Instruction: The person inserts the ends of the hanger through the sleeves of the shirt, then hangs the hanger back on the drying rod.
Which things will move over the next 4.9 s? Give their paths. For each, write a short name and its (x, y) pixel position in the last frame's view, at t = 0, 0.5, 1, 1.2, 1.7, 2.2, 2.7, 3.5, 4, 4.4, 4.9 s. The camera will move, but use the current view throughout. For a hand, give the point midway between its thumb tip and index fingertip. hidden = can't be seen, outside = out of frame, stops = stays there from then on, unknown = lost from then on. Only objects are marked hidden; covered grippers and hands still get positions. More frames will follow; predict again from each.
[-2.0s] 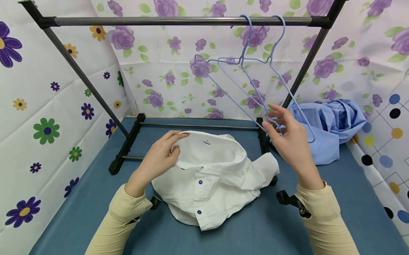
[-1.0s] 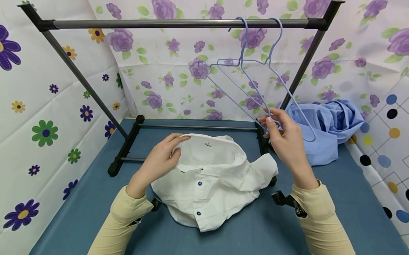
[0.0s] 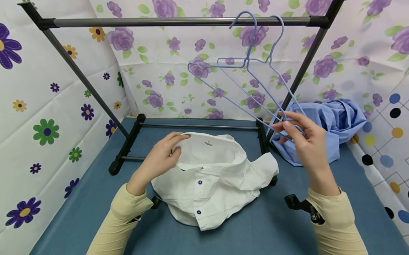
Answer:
blue wire hanger: (247, 71) (256, 89) (259, 123) (253, 129) (233, 131) (230, 128) (225, 125) (236, 121) (234, 127) (218, 135) (217, 132)
left hand: (184, 141) (183, 138) (181, 136) (182, 137) (191, 136) (201, 133) (213, 128) (185, 117) (176, 142) (188, 141) (203, 138)
right hand: (278, 119) (303, 134) (321, 153) (316, 155) (292, 155) (286, 155) (278, 156) (286, 154) (288, 159) (274, 163) (271, 164)

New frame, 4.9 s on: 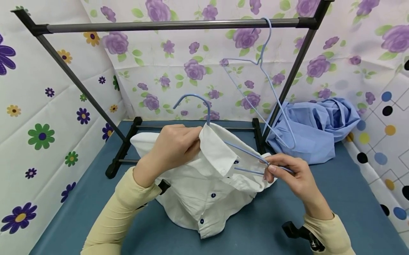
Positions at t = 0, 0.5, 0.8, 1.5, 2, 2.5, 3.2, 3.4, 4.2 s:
white button-up shirt: (206, 181) (204, 176) (205, 177) (201, 180) (200, 182) (199, 183) (201, 176) (202, 173) (200, 177)
blue wire hanger: (210, 133) (222, 123) (219, 125) (208, 133) (201, 137) (206, 138) (197, 121) (196, 117) (190, 125)
left hand: (195, 139) (171, 135) (172, 138) (163, 143) (159, 146) (161, 148) (156, 140) (155, 138) (148, 142)
right hand: (264, 164) (273, 156) (270, 156) (266, 157) (249, 162) (238, 166) (265, 155) (269, 153) (272, 157)

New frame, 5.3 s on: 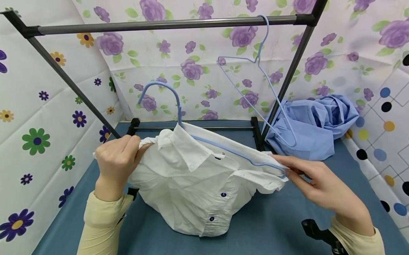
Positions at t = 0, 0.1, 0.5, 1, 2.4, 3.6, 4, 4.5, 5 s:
white button-up shirt: (198, 181) (198, 180) (200, 179) (202, 181) (199, 183) (206, 188) stops
blue wire hanger: (182, 132) (183, 132) (184, 130) (200, 138) (191, 136) (220, 145) (221, 145) (221, 145) (229, 145)
left hand: (140, 149) (141, 149) (144, 147) (151, 149) (148, 151) (173, 159) (173, 159) (170, 158) (154, 158)
right hand: (276, 164) (277, 164) (280, 162) (289, 151) (252, 169) (248, 160) (248, 160) (251, 160) (260, 161)

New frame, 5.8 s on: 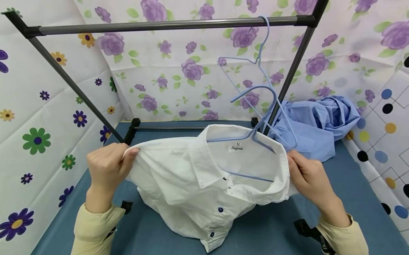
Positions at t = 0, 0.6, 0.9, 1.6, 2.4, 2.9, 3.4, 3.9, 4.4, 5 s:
white button-up shirt: (206, 188) (205, 190) (205, 192) (203, 194) (205, 193) (205, 192) (207, 189) (208, 184) (223, 160) (230, 147)
blue wire hanger: (252, 139) (243, 145) (235, 146) (226, 154) (225, 147) (226, 145) (228, 140) (233, 134) (294, 101) (320, 94)
left hand: (130, 156) (157, 156) (158, 164) (139, 171) (142, 168) (145, 166) (143, 154) (154, 161) (170, 165) (166, 152)
right hand: (280, 162) (273, 163) (268, 164) (275, 169) (278, 172) (280, 171) (283, 168) (290, 165) (332, 157) (343, 157)

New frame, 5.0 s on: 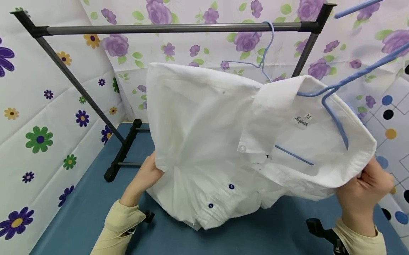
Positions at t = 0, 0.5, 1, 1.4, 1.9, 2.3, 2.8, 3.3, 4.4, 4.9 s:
white button-up shirt: (233, 149) (217, 134) (198, 126) (196, 139) (194, 148) (194, 153) (195, 146) (190, 139) (165, 137) (161, 140)
blue wire hanger: (323, 98) (328, 93) (325, 91) (293, 102) (270, 111) (254, 118) (238, 92) (206, 60) (164, 57) (159, 63)
left hand: (168, 153) (117, 133) unknown
right hand: (346, 161) (333, 156) (326, 157) (311, 162) (300, 162) (291, 166) (282, 150) (254, 117) (203, 105) (195, 109)

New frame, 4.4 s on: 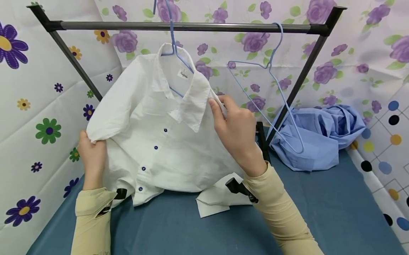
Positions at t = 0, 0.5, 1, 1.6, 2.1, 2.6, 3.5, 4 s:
white button-up shirt: (171, 134) (167, 136) (175, 139) (181, 138) (186, 136) (197, 136) (209, 133) (205, 129)
blue wire hanger: (174, 55) (169, 61) (180, 70) (193, 67) (205, 62) (224, 67) (243, 69) (235, 69)
left hand: (98, 136) (93, 132) (108, 137) (115, 136) (119, 133) (135, 131) (159, 121) (161, 116)
right hand: (210, 103) (203, 107) (211, 114) (224, 113) (234, 110) (250, 111) (263, 116) (254, 118)

